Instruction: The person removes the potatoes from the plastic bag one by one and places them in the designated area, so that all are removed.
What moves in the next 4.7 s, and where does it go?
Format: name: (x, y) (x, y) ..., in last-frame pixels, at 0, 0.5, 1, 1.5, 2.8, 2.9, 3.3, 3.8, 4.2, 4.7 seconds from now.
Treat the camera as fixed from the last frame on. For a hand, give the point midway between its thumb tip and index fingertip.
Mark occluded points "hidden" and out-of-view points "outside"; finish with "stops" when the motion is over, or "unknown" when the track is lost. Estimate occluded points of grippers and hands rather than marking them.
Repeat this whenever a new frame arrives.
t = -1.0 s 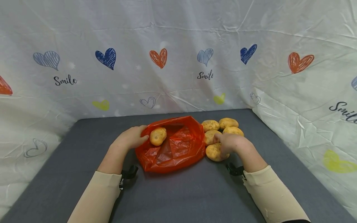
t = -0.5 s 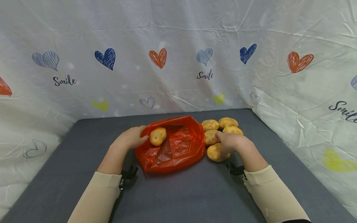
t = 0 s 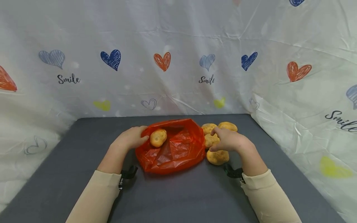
yellow potato: (158, 138) (158, 138) (160, 140) (163, 145) (192, 145) (195, 144) (224, 141) (242, 148) (241, 150) hidden
right hand: (209, 143) (177, 137) (161, 140) (164, 144) (194, 143) (199, 143) (227, 138) (245, 146) (245, 148) unknown

